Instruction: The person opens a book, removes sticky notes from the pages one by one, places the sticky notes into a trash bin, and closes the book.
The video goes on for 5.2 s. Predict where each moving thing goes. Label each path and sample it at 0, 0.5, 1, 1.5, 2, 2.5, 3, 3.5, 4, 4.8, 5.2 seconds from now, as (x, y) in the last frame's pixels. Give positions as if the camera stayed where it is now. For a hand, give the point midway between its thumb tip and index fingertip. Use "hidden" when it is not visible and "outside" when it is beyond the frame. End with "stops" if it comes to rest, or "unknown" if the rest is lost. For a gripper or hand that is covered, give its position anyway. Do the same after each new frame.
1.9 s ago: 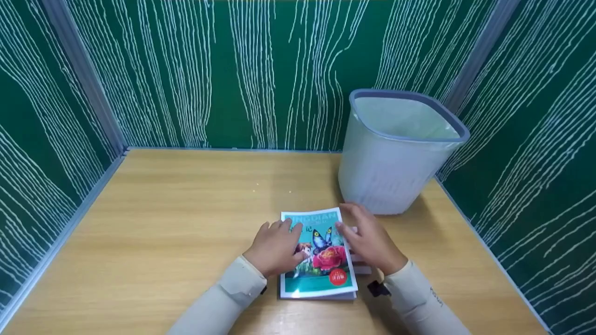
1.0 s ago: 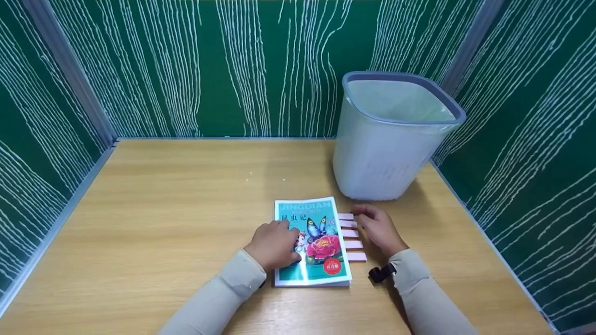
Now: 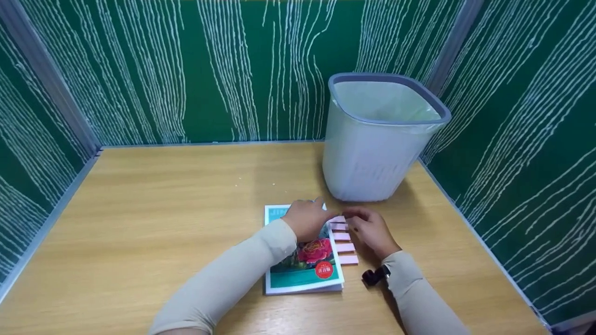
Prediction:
teal illustrated paperback book: (303, 248) (303, 248) (300, 250) (301, 251) (301, 248) (280, 247) stops
left hand: (341, 222) (336, 220) (335, 219) (337, 212) (310, 196) (251, 202) (249, 210) (247, 210) (249, 211) (249, 213) (247, 208)
right hand: (358, 212) (358, 213) (359, 212) (358, 214) (358, 215) (344, 217) (334, 219) (332, 221) (332, 218) (304, 222) (284, 238)

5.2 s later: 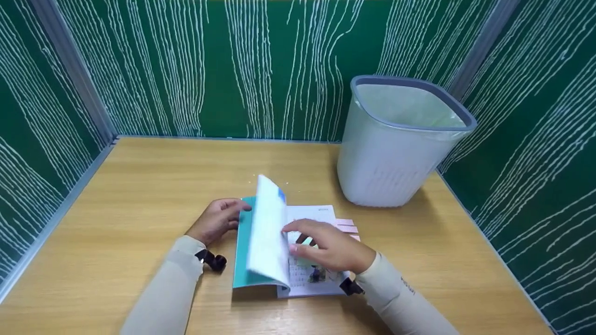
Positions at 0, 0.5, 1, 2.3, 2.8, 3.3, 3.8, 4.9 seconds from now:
right hand: (298, 238) (290, 248) (298, 253) (311, 253) (313, 246) (319, 244) (321, 241) (325, 232)

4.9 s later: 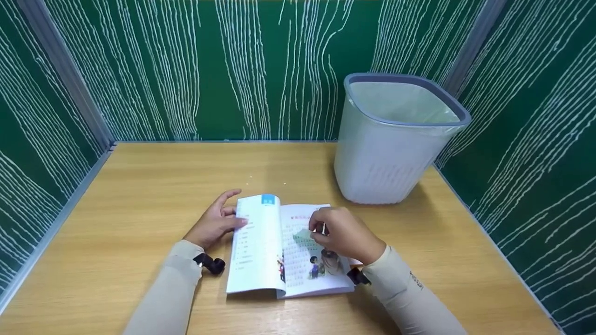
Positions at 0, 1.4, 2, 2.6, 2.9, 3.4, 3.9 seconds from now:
green square sticky note: (306, 238) (310, 230) (312, 228) (312, 226) (313, 225) (316, 222) (316, 221)
left hand: (256, 203) (261, 212) stops
right hand: (323, 231) (329, 224) (330, 223) (332, 221) (332, 221) stops

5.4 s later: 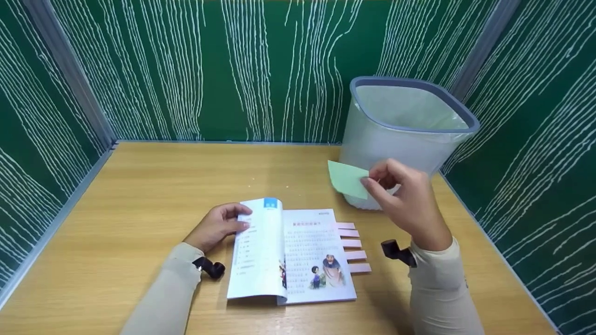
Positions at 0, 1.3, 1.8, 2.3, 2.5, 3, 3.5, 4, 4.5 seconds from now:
green square sticky note: (348, 179) (399, 124) (410, 99) (417, 91) (417, 91) (412, 98) (410, 102) (397, 108) (395, 110)
right hand: (377, 178) (423, 140) (434, 115) (440, 103) (441, 103) (433, 104) (430, 108) stops

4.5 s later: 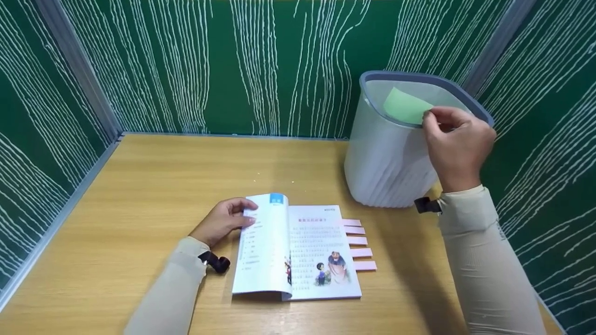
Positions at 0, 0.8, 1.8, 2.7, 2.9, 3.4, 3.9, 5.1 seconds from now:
right hand: (441, 107) (441, 108) (448, 115) (380, 186) (374, 195) (373, 208) (369, 215) (366, 219)

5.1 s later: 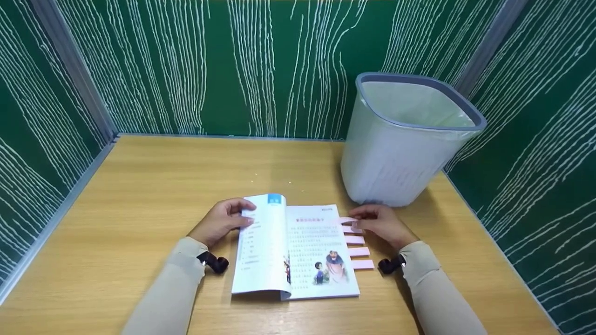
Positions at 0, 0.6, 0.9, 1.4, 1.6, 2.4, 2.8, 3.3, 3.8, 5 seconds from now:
pink sticky note strip: (347, 220) (347, 220) (347, 219) (347, 218) (347, 219) (347, 215) (347, 215) (349, 212) (349, 215) (349, 203)
right hand: (362, 218) (365, 216) (366, 215) (367, 214) (367, 214) (369, 214) (369, 213) (372, 211) (371, 211) (370, 205)

